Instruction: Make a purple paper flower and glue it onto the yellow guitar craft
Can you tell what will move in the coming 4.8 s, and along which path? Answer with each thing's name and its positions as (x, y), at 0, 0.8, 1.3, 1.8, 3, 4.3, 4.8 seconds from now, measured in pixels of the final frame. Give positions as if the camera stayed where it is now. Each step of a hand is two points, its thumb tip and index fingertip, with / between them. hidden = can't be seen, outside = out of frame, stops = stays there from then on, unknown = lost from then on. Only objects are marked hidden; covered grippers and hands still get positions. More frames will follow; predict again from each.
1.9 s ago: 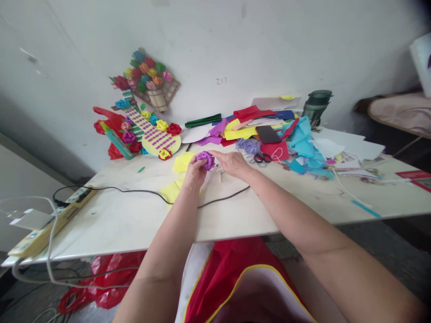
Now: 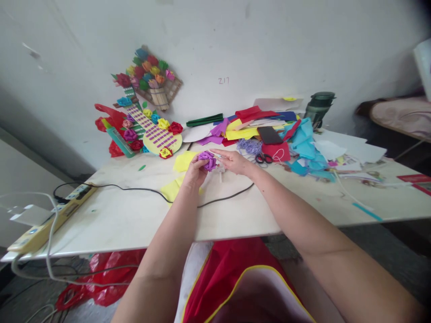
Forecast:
right hand: (219, 160)/(209, 150) (219, 160)/(209, 152) (216, 159)/(209, 154) (218, 159)/(210, 154) (224, 161)/(223, 161) (225, 156)/(225, 158) (226, 156)/(225, 158)

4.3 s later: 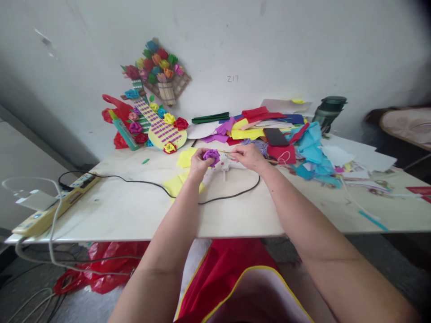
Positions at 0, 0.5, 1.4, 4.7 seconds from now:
right hand: (231, 154)/(230, 156) (231, 155)/(231, 157) (232, 154)/(232, 156) (227, 159)/(219, 153)

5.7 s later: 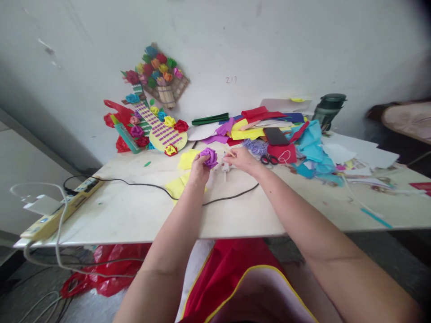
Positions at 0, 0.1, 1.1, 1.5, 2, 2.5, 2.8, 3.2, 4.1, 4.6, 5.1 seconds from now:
purple paper flower: (209, 158) (210, 158) (214, 157) (216, 155) (221, 156) (222, 165) (215, 159) (211, 156) (203, 155) (200, 154) (199, 155)
thin wooden stick: (226, 155) (226, 155) (220, 152) (222, 152) (226, 147) (228, 152) (235, 143) (226, 142) (221, 153) stops
left hand: (210, 156)/(206, 152) (210, 156)/(207, 152) (212, 154)/(209, 153) (218, 154)/(212, 152) (214, 152)/(215, 149) (223, 164)/(222, 157) (213, 157)/(214, 154) (207, 156)/(207, 152) (202, 155)/(198, 151) (199, 154)/(196, 151) (197, 155)/(194, 152)
right hand: (224, 160)/(225, 161) (223, 162)/(224, 163) (220, 164)/(222, 152) (221, 159)/(224, 148) (228, 157)/(227, 146) (225, 161)/(223, 151) (235, 143)/(236, 149) (227, 149)/(232, 156) (225, 155)/(224, 162) (226, 157)/(227, 162) (223, 159)/(227, 164)

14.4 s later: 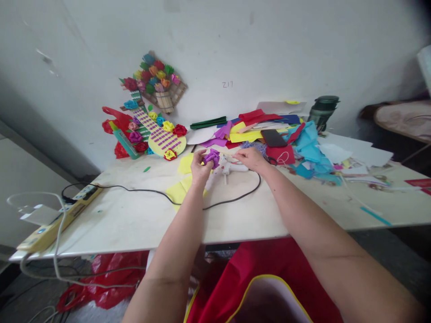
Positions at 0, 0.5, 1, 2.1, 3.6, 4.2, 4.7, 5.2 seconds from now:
purple paper flower: (212, 158) (212, 158) (222, 163) (220, 171) stops
thin wooden stick: (228, 154) (228, 155) (224, 154) (224, 159) (222, 160) stops
left hand: (212, 162)/(207, 152) (213, 162)/(206, 152) (222, 165)/(215, 153) (215, 160)/(217, 163) (219, 158)/(219, 168) stops
right hand: (233, 155)/(238, 162) (234, 157)/(235, 160) (231, 158)/(223, 152) (227, 163)/(217, 159) (226, 164)/(217, 159) (227, 164)/(217, 161) stops

